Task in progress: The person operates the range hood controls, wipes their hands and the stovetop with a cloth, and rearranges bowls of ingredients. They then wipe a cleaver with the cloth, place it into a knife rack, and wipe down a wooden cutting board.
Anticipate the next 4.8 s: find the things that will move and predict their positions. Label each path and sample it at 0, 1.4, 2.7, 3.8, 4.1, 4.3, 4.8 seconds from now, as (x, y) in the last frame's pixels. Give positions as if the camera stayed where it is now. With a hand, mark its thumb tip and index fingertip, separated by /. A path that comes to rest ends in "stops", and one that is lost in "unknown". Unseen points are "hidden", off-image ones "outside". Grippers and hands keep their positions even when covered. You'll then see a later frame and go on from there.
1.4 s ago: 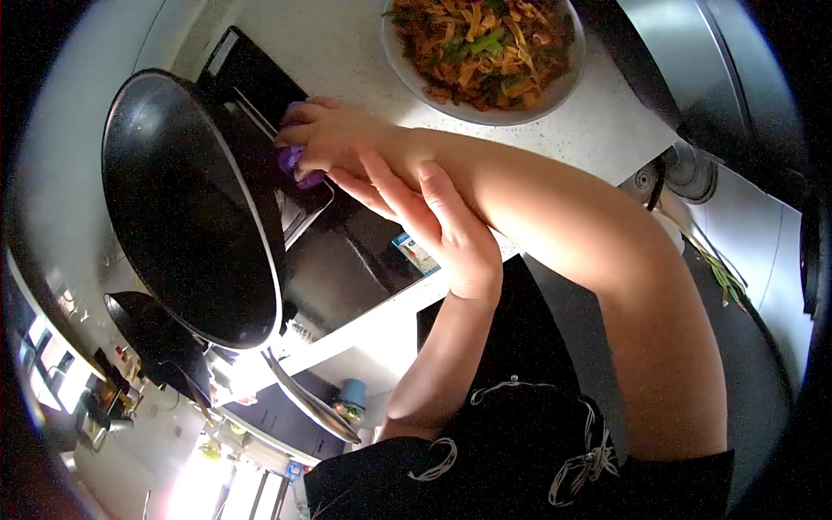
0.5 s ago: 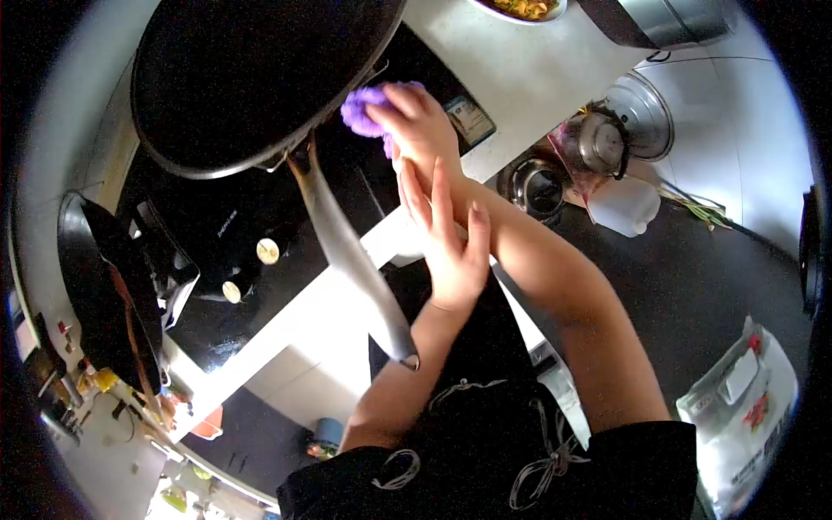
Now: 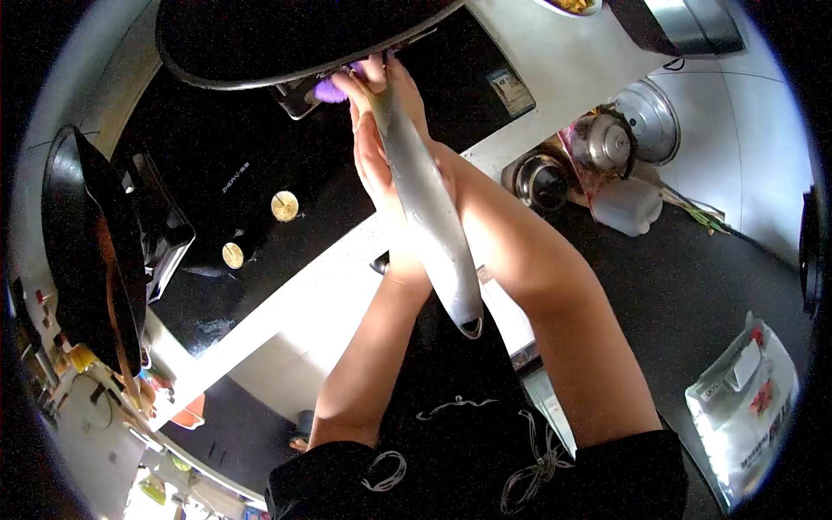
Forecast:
purple cleaning cloth: (334, 88) (332, 168) (355, 149) (210, 172) (229, 182) (232, 202) (255, 264)
left hand: (430, 156)/(403, 127) (406, 222)/(389, 203) (415, 231)/(401, 210) (243, 222)/(233, 197) (258, 235)/(258, 216) (276, 255)/(264, 237) (310, 333)/(299, 312)
right hand: (337, 113)/(333, 85) (348, 183)/(337, 155) (364, 180)/(354, 146) (231, 185)/(217, 150) (232, 188)/(217, 157) (247, 227)/(230, 198) (278, 304)/(263, 283)

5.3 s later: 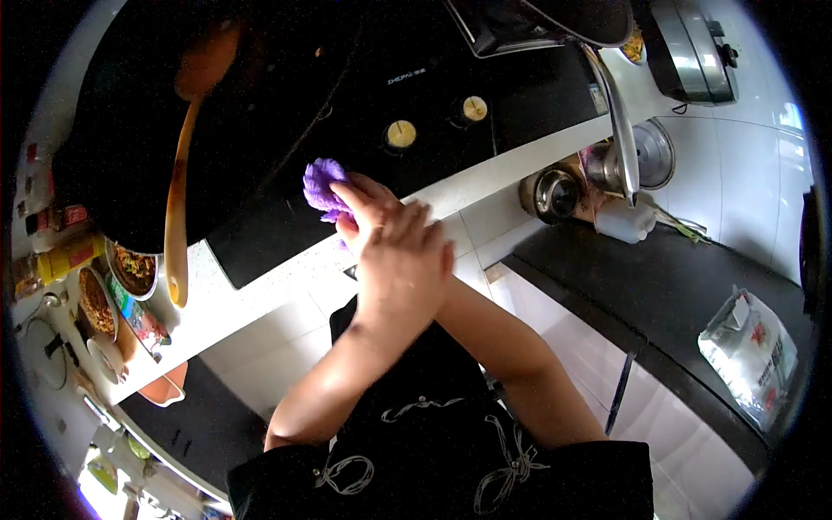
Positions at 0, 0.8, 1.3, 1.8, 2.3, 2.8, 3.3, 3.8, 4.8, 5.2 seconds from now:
purple cleaning cloth: (328, 187) (376, 69) (355, 122) (319, 144) (283, 156) (273, 159) (284, 188) (269, 197) (187, 260) (183, 283)
left hand: (442, 247)/(435, 225) (441, 115)/(441, 104) (414, 190)/(424, 173) (391, 250)/(393, 227) (380, 249)/(387, 229) (311, 218)/(319, 203) (383, 270)/(388, 248) (333, 240)/(337, 224) (233, 319)/(236, 308) (215, 346)/(217, 336)
right hand: (345, 215)/(341, 178) (363, 112)/(356, 82) (334, 160)/(323, 131) (287, 190)/(292, 146) (270, 188)/(254, 159) (248, 187)/(244, 164) (301, 200)/(283, 192) (252, 236)/(236, 198) (185, 288)/(169, 270) (184, 311)/(164, 291)

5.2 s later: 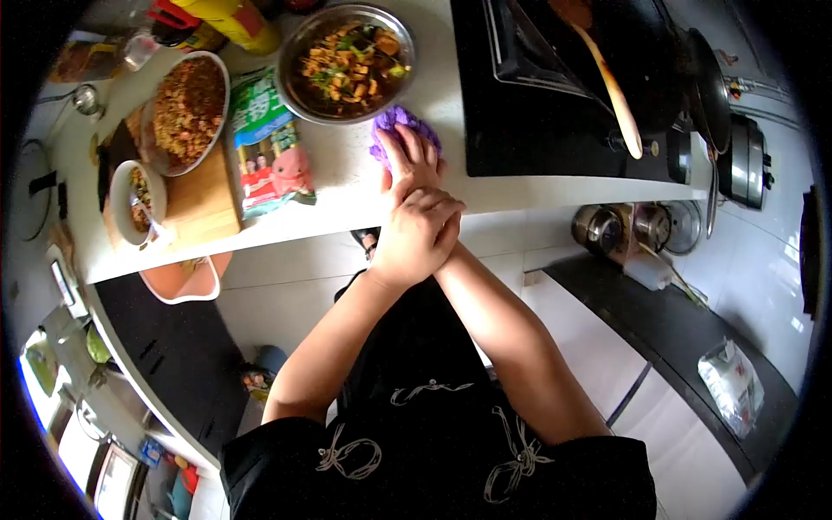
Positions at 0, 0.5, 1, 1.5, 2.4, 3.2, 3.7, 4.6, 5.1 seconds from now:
purple cleaning cloth: (403, 136) (358, 199) (199, 265) (156, 282) (201, 208) stops
white bowl of fried rice with spoon: (137, 201) (137, 201) (137, 201) (137, 201) (138, 202) (82, 227) (62, 167) (69, 127) (69, 127)
left hand: (451, 219)/(460, 208) (398, 298)/(405, 291) (218, 327)/(221, 322) (136, 322)/(146, 317) (121, 213)/(127, 202) (65, 231)/(71, 223) (50, 168)/(59, 165) (56, 191)/(54, 179) (144, 131)/(158, 118)
right hand: (385, 167)/(386, 128) (347, 227)/(346, 195) (189, 281)/(198, 257) (156, 294)/(155, 278) (169, 211)/(170, 196) (91, 226)/(102, 202) (69, 164)/(77, 150) (75, 160)/(76, 152) (181, 165)/(180, 163)

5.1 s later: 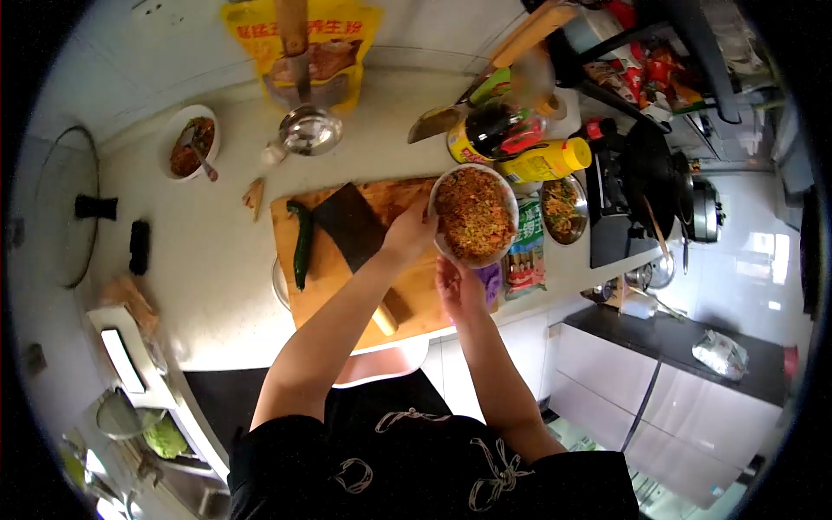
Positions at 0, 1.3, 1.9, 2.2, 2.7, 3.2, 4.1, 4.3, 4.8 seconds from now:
large plate of fried rice: (473, 214) (201, 260) (193, 252) (219, 240) (190, 235) (140, 204) (138, 180) stops
small black oblong object: (139, 247) (139, 247) (151, 234) (158, 236) (146, 289) (160, 262) (144, 252) (140, 261) (140, 261)
left hand: (436, 217)/(433, 206) (148, 274)/(134, 258) (156, 240)/(136, 219) (161, 238)/(145, 219) (134, 286)/(129, 261) (139, 253)/(143, 235) (152, 255)/(131, 240) (162, 262)/(144, 243) (417, 298)/(429, 264)
right hand: (459, 257)/(452, 254) (231, 289)/(232, 283) (223, 276)/(224, 275) (249, 263)/(253, 260) (217, 260)/(216, 259) (163, 235)/(156, 235) (142, 249)/(146, 244) (160, 258)/(167, 245) (428, 287)/(418, 265)

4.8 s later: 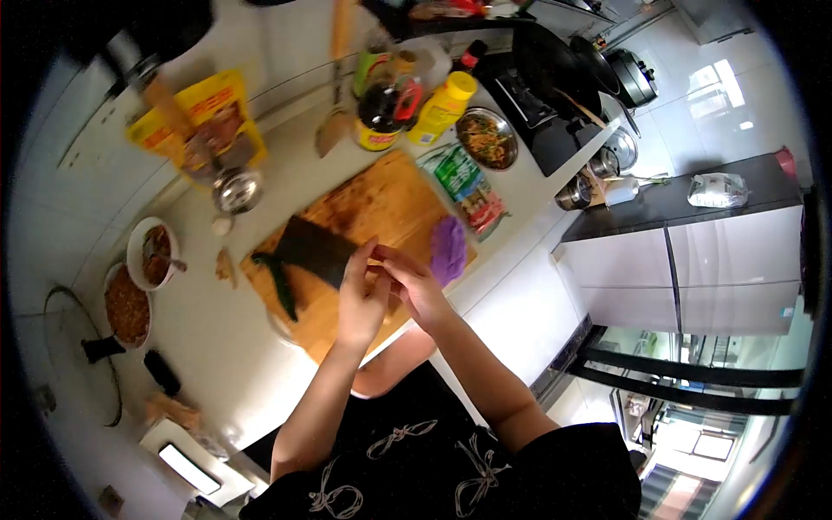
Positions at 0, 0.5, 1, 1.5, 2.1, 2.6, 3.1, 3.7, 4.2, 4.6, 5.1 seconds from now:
steel bowl of stir-fry: (487, 138) (487, 138) (501, 139) (341, 279) (185, 341) (177, 342) stops
piece of ginger: (225, 266) (225, 266) (225, 266) (225, 266) (225, 266) (225, 266) (227, 268) (205, 274) (201, 248) stops
dark green cucumber: (279, 283) (279, 283) (279, 283) (279, 283) (279, 283) (279, 283) (272, 267) (229, 265) (211, 245) stops
left hand: (383, 274)/(378, 241) (489, 170)/(466, 158) (482, 166)/(470, 162) (292, 321)/(295, 310) (170, 377)/(169, 371) (188, 368)/(162, 364) (238, 267)/(218, 264) (207, 274)/(211, 273) (217, 266)/(205, 256) (341, 313)/(334, 295) (374, 295)/(371, 305)
right hand: (389, 261)/(374, 249) (510, 164)/(505, 164) (519, 168)/(521, 167) (395, 281)/(395, 276) (209, 333)/(213, 326) (232, 320)/(230, 309) (267, 288)/(277, 256) (220, 270)/(227, 252) (234, 266)/(228, 248) (368, 267)/(365, 238) (437, 261)/(433, 235)

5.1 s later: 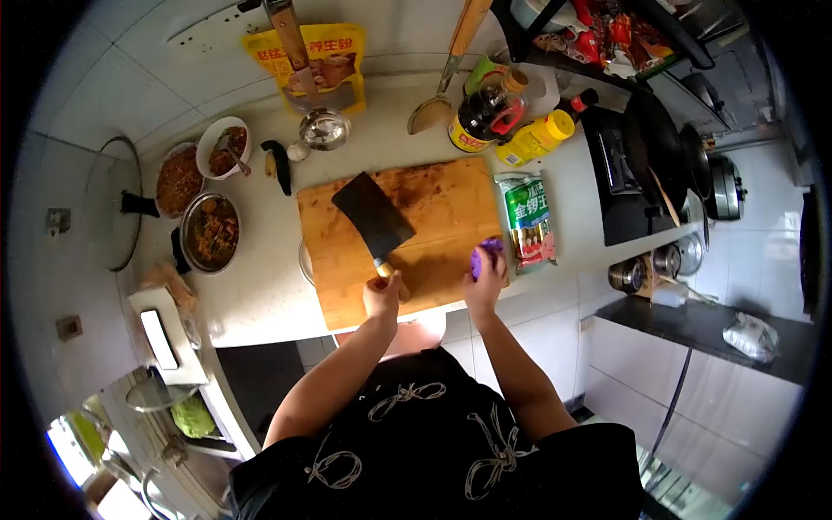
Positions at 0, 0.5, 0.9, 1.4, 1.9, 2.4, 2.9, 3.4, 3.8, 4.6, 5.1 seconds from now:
purple cleaning cloth: (486, 257) (445, 260) (372, 294) (370, 298) (444, 254) (366, 284) (376, 287) (415, 271) (442, 331) (442, 331) hidden
cleaver with wooden handle: (374, 221) (387, 255) (394, 276) (393, 281) (394, 305) (385, 300) (384, 302) (362, 312) (372, 322) (657, 149) hidden
left hand: (402, 274)/(395, 282) (371, 315)/(365, 306) (363, 348)/(362, 343) (363, 342)/(363, 342) (370, 354)/(358, 334) (357, 356)/(357, 327) (355, 353)/(357, 339) (339, 380)/(329, 359) (384, 390)/(370, 357) (630, 341)/(666, 255) unknown
right hand: (472, 273)/(479, 248) (436, 272)/(438, 242) (371, 310)/(366, 297) (372, 302)/(369, 300) (447, 240)/(445, 239) (362, 287)/(365, 282) (372, 289)/(375, 285) (413, 263)/(420, 244) (350, 390)/(354, 343) (639, 316)/(659, 242) unknown

